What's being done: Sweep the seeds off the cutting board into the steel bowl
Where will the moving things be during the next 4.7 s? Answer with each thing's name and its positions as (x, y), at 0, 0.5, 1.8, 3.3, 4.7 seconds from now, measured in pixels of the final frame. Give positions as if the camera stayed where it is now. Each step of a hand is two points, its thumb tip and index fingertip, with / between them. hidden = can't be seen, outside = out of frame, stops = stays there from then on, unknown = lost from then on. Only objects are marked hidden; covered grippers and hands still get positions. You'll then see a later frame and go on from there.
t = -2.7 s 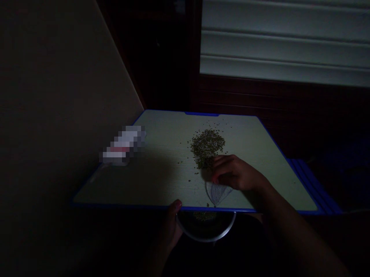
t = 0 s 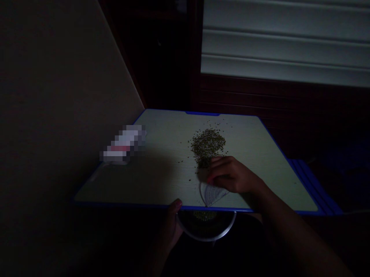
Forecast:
small clear plastic scraper: (212, 192) (211, 184) (221, 189) (202, 194) (232, 156)
round steel bowl: (206, 222) (207, 223) (203, 224) (199, 219) (204, 218)
right hand: (211, 182)/(208, 187) (214, 174)/(211, 179) (231, 186)/(227, 185) (206, 194)/(206, 196) (240, 154)/(237, 153)

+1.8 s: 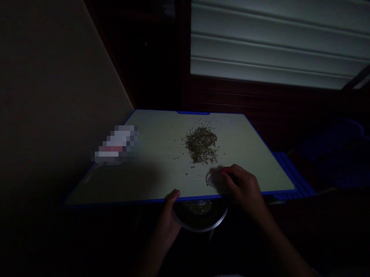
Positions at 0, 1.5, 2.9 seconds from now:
small clear plastic scraper: (215, 179) (198, 184) (223, 150)
right hand: (224, 175)/(220, 175) (202, 184)/(202, 186) (229, 148)/(227, 148)

